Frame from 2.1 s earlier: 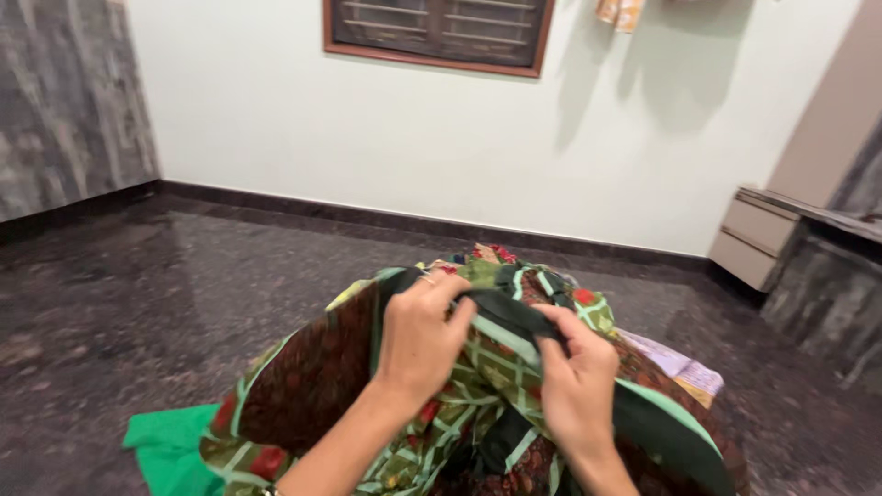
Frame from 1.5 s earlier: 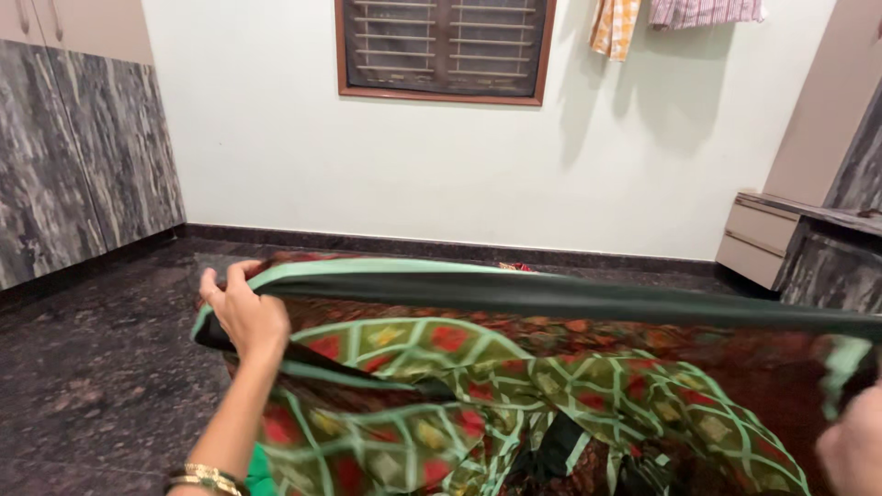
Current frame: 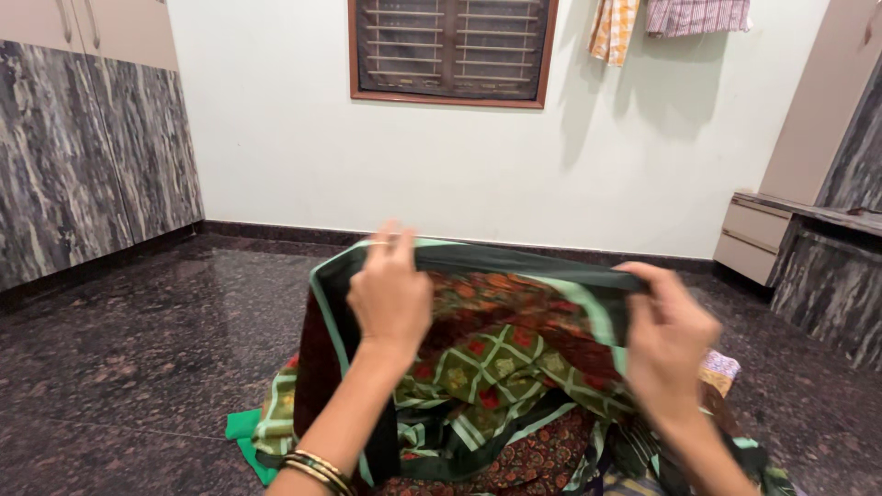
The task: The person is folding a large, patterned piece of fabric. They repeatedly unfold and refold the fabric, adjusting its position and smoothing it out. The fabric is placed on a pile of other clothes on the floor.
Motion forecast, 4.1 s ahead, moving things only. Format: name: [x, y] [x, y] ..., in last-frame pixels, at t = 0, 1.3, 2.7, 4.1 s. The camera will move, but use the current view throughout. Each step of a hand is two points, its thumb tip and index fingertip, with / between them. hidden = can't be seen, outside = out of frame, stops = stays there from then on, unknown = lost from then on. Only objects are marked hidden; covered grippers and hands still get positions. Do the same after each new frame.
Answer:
green checked and brown floral saree with dark border: [503, 372] [497, 365] [520, 387] [528, 367]
left hand: [398, 271]/[410, 233] [401, 282]/[398, 252] [424, 227]/[428, 250] [388, 358]/[374, 342]
right hand: [634, 284]/[623, 266] [654, 253]/[639, 253] [679, 285]/[702, 270] [725, 209]/[718, 197]

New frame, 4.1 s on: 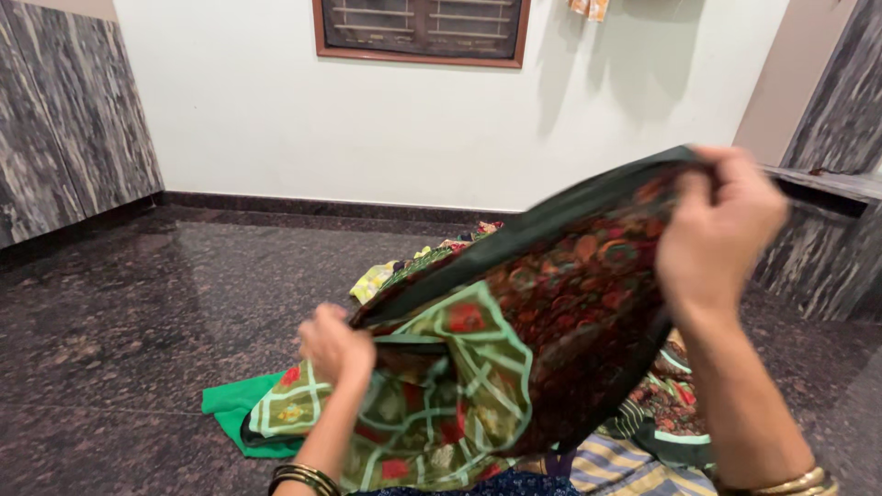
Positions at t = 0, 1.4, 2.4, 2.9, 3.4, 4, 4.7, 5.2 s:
green checked and brown floral saree with dark border: [496, 338] [494, 365] [478, 403] [490, 417] [475, 394] [476, 420] [489, 398] [491, 409]
left hand: [355, 332]/[339, 316] [508, 282]/[505, 237] [422, 359]/[428, 318] [343, 389]/[348, 373] [421, 418]/[426, 388] [238, 413]/[243, 399] [436, 362]/[423, 361] [413, 403]/[419, 376]
right hand: [698, 172]/[692, 159] [539, 257]/[537, 250] [507, 325]/[507, 312] [627, 393]/[637, 375] [475, 411]/[460, 384] [619, 374]/[616, 363] [439, 422]/[468, 351] [503, 396]/[502, 386]

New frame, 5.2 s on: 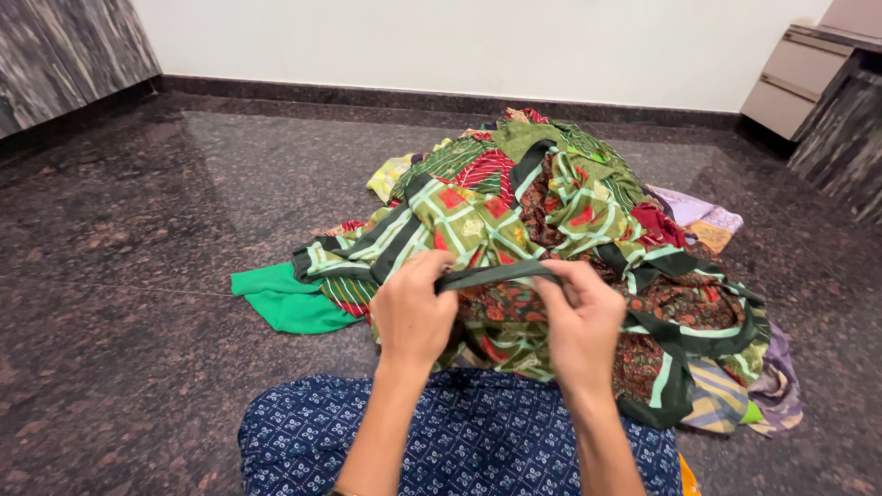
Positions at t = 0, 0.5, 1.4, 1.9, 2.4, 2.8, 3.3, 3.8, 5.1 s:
green checked and brown floral saree with dark border: [524, 289] [523, 291] [526, 316] [513, 325] [522, 332] [519, 335] [519, 323] [499, 334] [493, 307]
left hand: [442, 282]/[448, 256] [352, 244]/[374, 232] [360, 242]/[359, 218] [470, 257]/[479, 233] [521, 298]/[518, 249] [533, 314]/[543, 273] [378, 260]/[379, 247] [465, 277]/[466, 253] [413, 199]/[411, 202]
right hand: [538, 277]/[538, 267] [713, 269]/[709, 273] [686, 274]/[701, 269] [547, 270]/[548, 255] [583, 266]/[579, 255] [536, 294]/[528, 278] [682, 257]/[708, 247] [508, 278]/[506, 261] [726, 294]/[741, 271]

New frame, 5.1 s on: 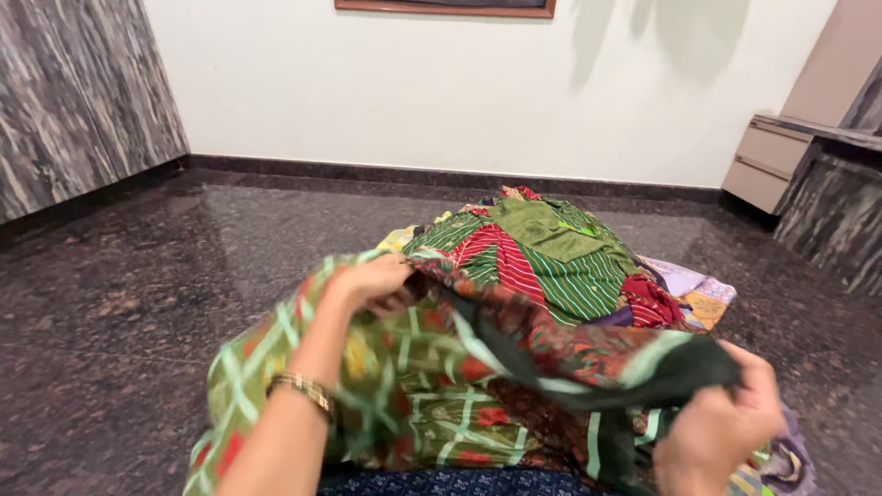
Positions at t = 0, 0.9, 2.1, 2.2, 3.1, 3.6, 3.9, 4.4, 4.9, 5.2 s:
green checked and brown floral saree with dark border: [489, 379] [483, 386] [473, 402] [472, 402] [479, 391] [481, 384] [506, 387] [510, 385] [505, 379] [516, 376]
left hand: [412, 274]/[411, 277] [367, 307]/[370, 268] [472, 352]/[475, 337] [464, 352]/[469, 337] [315, 321]/[324, 306] [477, 315]/[465, 338] [391, 278]/[392, 275] [439, 294]/[450, 289] [409, 317]/[404, 289] [297, 331]/[294, 324]
right hand: [704, 364]/[713, 342] [630, 318]/[628, 325] [488, 354]/[488, 332] [504, 347]/[506, 336] [728, 344]/[720, 336] [757, 365]/[746, 359] [788, 366]/[778, 363] [593, 331]/[613, 300] [570, 280]/[568, 263] [751, 292]/[737, 286]

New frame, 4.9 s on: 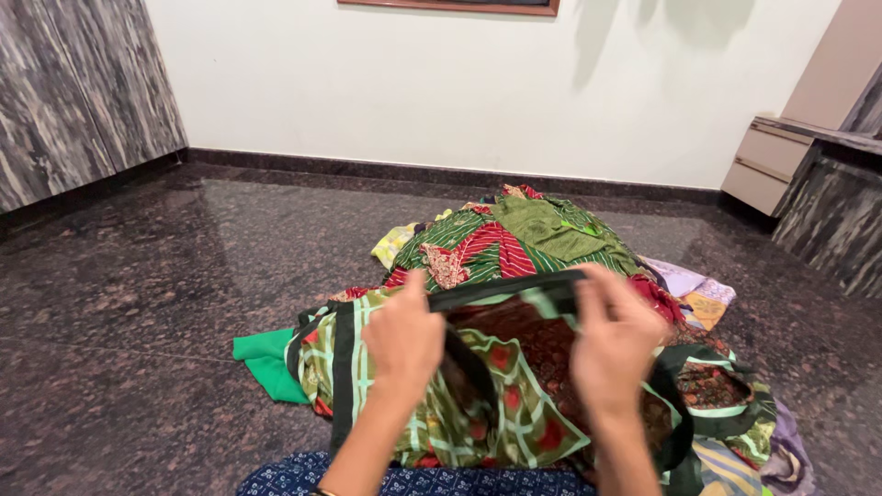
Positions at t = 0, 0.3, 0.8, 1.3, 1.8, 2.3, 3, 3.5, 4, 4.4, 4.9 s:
green checked and brown floral saree with dark border: [517, 379] [526, 376] [509, 324] [522, 355] [505, 367] [513, 367] [497, 310] [523, 389] [504, 397] [499, 377] [470, 325]
left hand: [420, 314]/[416, 286] [307, 325]/[303, 318] [378, 189]/[400, 197] [303, 238]/[300, 222] [456, 267]/[457, 246] [342, 319]/[329, 300] [342, 90]/[374, 84] [351, 372]/[363, 328] [383, 428]/[371, 421] [394, 316]/[394, 308] [335, 300]/[309, 288]
right hand: [585, 282]/[584, 265] [769, 299]/[755, 293] [775, 332]/[771, 320] [814, 339]/[808, 330] [508, 320]/[550, 265] [663, 287]/[651, 270] [717, 316]/[707, 298] [795, 354]/[764, 340] [675, 340]/[662, 327] [621, 351]/[618, 321] [574, 316]/[569, 289]

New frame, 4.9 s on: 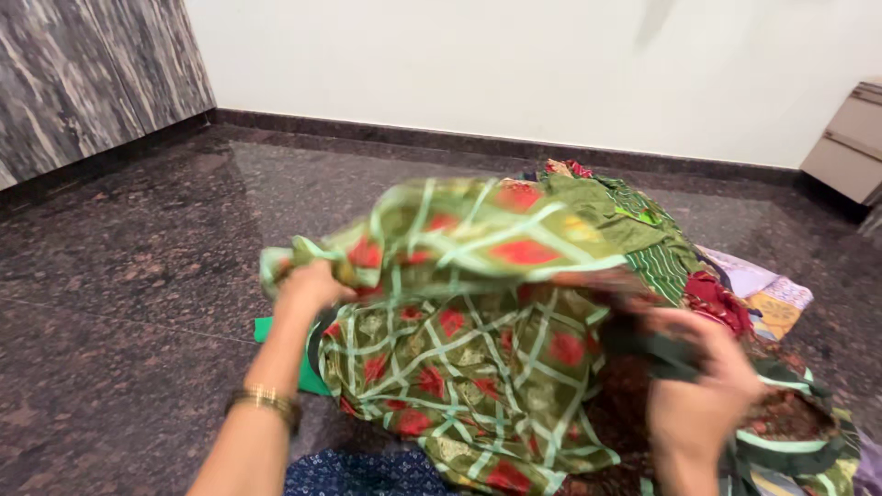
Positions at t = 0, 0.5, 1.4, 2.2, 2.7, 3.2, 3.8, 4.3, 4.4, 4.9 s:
green checked and brown floral saree with dark border: [524, 338] [555, 394] [570, 419] [563, 426] [565, 430] [569, 429] [550, 443] [548, 433] [550, 431] [561, 437]
left hand: [363, 293]/[334, 276] [622, 410]/[568, 328] [553, 450]/[581, 410] [529, 450]/[542, 434] [536, 442]/[545, 437] [335, 354]/[341, 344] [209, 370]/[222, 367] [504, 427]/[509, 437] [518, 430]/[519, 434] [527, 443]/[526, 456]
right hand: [669, 344]/[665, 309] [605, 357]/[581, 309] [575, 467]/[571, 423] [563, 444]/[550, 432] [542, 463]/[540, 453] [584, 482]/[585, 463] [622, 412]/[615, 421] [521, 451]/[509, 450] [533, 445]/[522, 449] outside/[542, 480]

